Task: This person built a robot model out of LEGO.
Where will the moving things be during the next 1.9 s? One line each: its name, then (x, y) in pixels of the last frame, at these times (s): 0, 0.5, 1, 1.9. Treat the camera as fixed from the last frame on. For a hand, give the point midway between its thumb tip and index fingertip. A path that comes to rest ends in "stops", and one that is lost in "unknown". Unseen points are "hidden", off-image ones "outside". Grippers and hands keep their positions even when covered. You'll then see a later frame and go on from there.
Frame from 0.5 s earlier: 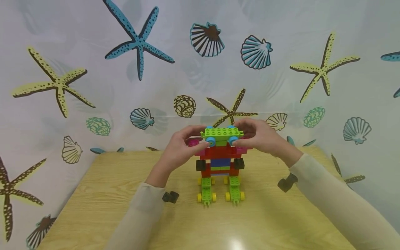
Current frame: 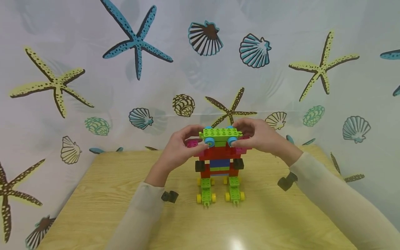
left hand: (196, 136) (197, 139) (190, 148) (188, 161)
right hand: (218, 135) (218, 135) (226, 136) (222, 159)

